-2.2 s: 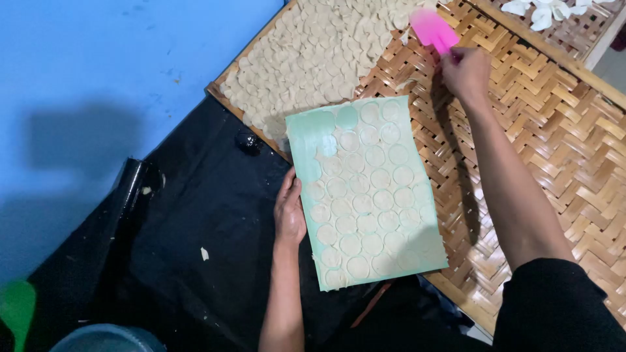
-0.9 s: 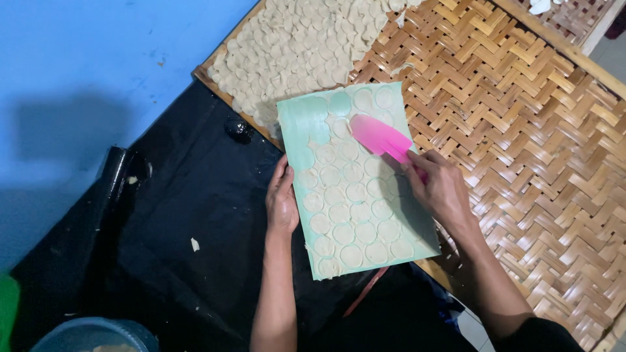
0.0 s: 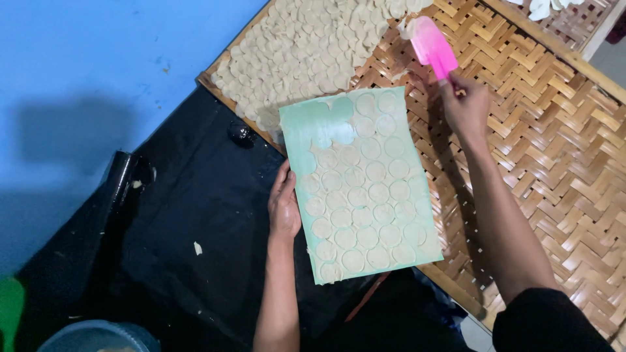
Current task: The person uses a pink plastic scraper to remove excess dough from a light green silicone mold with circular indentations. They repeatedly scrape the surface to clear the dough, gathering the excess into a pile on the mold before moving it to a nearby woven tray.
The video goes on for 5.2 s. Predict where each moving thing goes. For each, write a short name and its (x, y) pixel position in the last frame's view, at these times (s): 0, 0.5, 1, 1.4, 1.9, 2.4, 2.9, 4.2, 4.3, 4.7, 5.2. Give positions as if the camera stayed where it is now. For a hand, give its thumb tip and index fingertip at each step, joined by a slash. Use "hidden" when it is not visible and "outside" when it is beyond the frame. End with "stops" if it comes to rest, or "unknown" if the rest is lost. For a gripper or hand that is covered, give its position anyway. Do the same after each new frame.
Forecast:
pink plastic scraper: (435, 50) (435, 21) (427, 45) (409, 136) (404, 139) (394, 139) (433, 58) (426, 103) (428, 114) (421, 119) (413, 119)
round dough piece: (410, 29) (406, 10) hidden hidden hidden hidden hidden hidden hidden hidden hidden
round dough piece: (365, 126) (365, 126) (365, 126) (365, 126) (365, 126) (362, 126) (408, 38) hidden hidden hidden hidden
right hand: (443, 80)/(450, 72) (442, 45)/(446, 40) (442, 84)/(447, 74) (427, 166)/(432, 153) (423, 168)/(426, 155) (417, 168)/(417, 160) (446, 92)/(452, 84) (438, 139)/(447, 125) (440, 149)/(447, 137) (433, 152)/(439, 139) (431, 150)/(429, 143)

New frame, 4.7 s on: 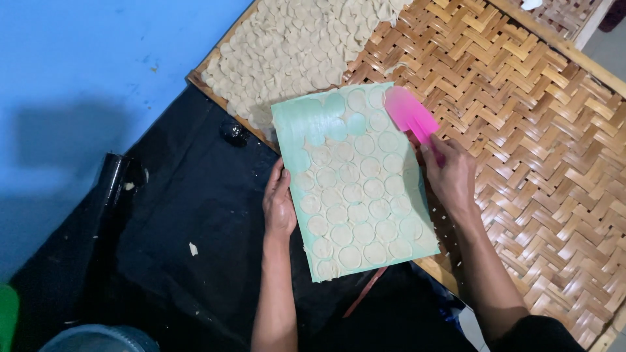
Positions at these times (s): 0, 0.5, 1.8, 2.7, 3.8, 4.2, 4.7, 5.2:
pink plastic scraper: (413, 115) (405, 115) (461, 8) (399, 115) (388, 114) (384, 106) (410, 31) (420, 33)
round dough piece: (357, 101) (357, 101) (357, 101) (357, 101) (357, 99) (351, 91) (389, 12) hidden
right hand: (425, 148)/(431, 135) (424, 146)/(422, 139) (465, 31)/(471, 26) (414, 148)/(420, 135) (407, 145)/(410, 134) (406, 142)/(407, 131) (425, 59)/(431, 50) (429, 59)/(435, 56)

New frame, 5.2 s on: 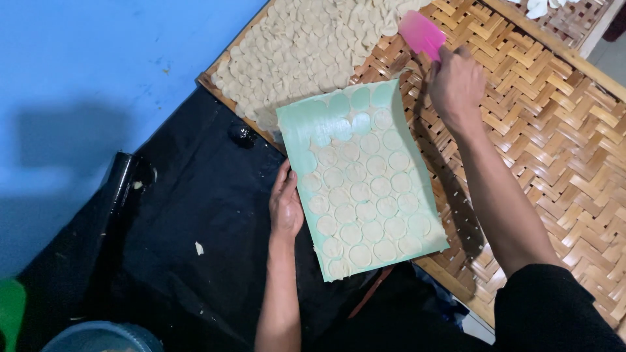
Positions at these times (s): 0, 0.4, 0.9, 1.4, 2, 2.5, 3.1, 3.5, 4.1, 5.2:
pink plastic scraper: (424, 36) (420, 83) (419, 128) (411, 130) (444, 41) (440, 23) (423, 66) (432, 142) (426, 150) (446, 56)
round dough piece: (382, 119) (382, 119) (382, 119) (384, 115) (421, 21) hidden hidden hidden hidden hidden
round dough piece: (392, 140) (392, 140) (392, 140) (392, 140) (392, 140) (392, 140) (392, 140) (392, 140) (392, 137) (427, 35)
right hand: (433, 62)/(439, 59) (437, 116)/(444, 105) (437, 157)/(444, 145) (431, 159)/(435, 151) (450, 76)/(454, 66) (448, 47)/(451, 44) (439, 101)/(445, 91) (447, 173)/(456, 160) (443, 177)/(450, 167) (454, 87)/(460, 80)

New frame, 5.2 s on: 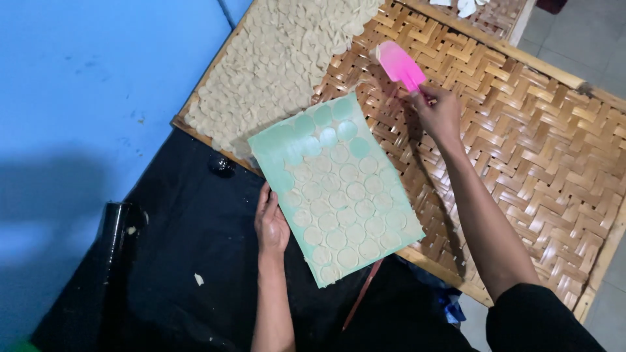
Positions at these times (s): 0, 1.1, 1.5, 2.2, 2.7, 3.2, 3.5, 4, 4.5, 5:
pink plastic scraper: (402, 66) (414, 14) (400, 75) (395, 174) (391, 176) (387, 178) (386, 163) (410, 75) (416, 33) (413, 45)
light green silicone mold sheet: (336, 189) (336, 201) (327, 192) (322, 190) (320, 191) (322, 192) (323, 192) (327, 193) (330, 193) (328, 188)
round dough piece: (380, 51) (390, 4) hidden hidden hidden hidden hidden hidden hidden hidden
round dough piece: (368, 165) (368, 165) (368, 165) (368, 165) (368, 165) (356, 169) (353, 152) (383, 57) (393, 19) hidden
left hand: (273, 193)/(274, 178) (272, 201)/(273, 186) (267, 197)/(266, 184) (259, 199)/(262, 186) (259, 201)/(260, 188) (260, 202)/(261, 189) (261, 202)/(262, 189) (262, 199)/(264, 187) stops
right hand: (414, 94)/(419, 87) (426, 39)/(430, 30) (416, 117)/(420, 105) (415, 204)/(419, 191) (411, 204)/(412, 193) (411, 201)/(412, 192) (409, 194)/(407, 189) (426, 107)/(430, 99) (425, 56)/(429, 49) (430, 79)/(431, 66)

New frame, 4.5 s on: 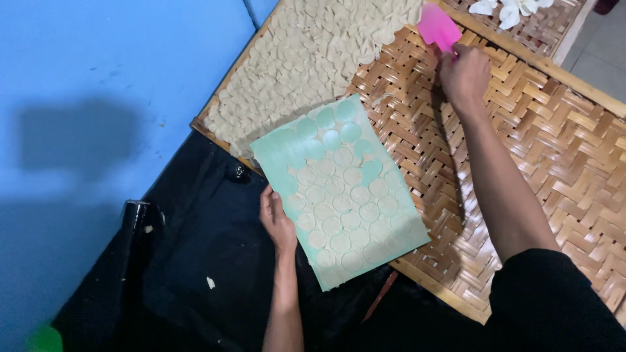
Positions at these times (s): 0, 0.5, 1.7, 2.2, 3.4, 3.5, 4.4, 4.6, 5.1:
pink plastic scraper: (440, 28) (435, 43) (383, 184) (427, 74) (388, 153) (387, 163) (372, 166) (377, 158) (426, 68)
round dough piece: (352, 176) (352, 176) (351, 178) (401, 58) hidden hidden hidden hidden hidden
round dough piece: (343, 156) (343, 156) (343, 156) (343, 156) (343, 156) (343, 156) (345, 157) (348, 144) (401, 53)
right hand: (448, 53)/(453, 45) (451, 80)/(453, 65) (408, 210)/(408, 202) (440, 105)/(445, 97) (413, 180)/(417, 166) (412, 192)/(414, 177) (394, 191)/(397, 180) (397, 188)/(397, 181) (436, 100)/(443, 90)

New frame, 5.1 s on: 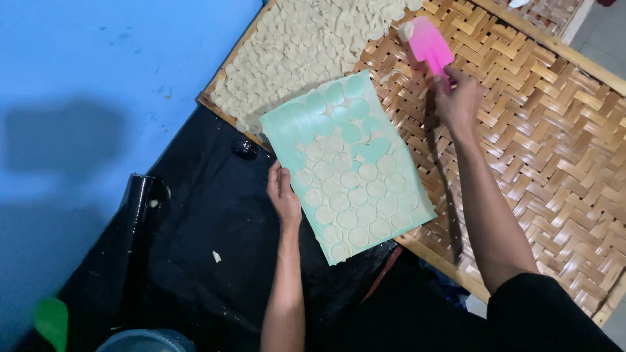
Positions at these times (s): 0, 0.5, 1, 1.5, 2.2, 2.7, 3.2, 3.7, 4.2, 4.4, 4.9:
pink plastic scraper: (430, 46) (433, 22) (432, 43) (378, 161) (373, 166) (368, 170) (425, 61) (420, 36) (435, 39) (425, 35) (434, 34)
round dough piece: (406, 31) (409, 9) hidden hidden hidden hidden hidden hidden hidden hidden hidden
round dough piece: (342, 161) (342, 161) (342, 161) (342, 161) (342, 161) (336, 165) (402, 44) (398, 25) (406, 26) (396, 22) (402, 24)
right hand: (439, 79)/(446, 69) (441, 52)/(447, 38) (445, 81)/(450, 66) (404, 186)/(406, 173) (402, 191)/(399, 177) (396, 193)/(395, 180) (435, 96)/(441, 85) (434, 64)/(436, 48) (446, 76)/(451, 60) (438, 68)/(443, 53) (443, 72)/(447, 49)

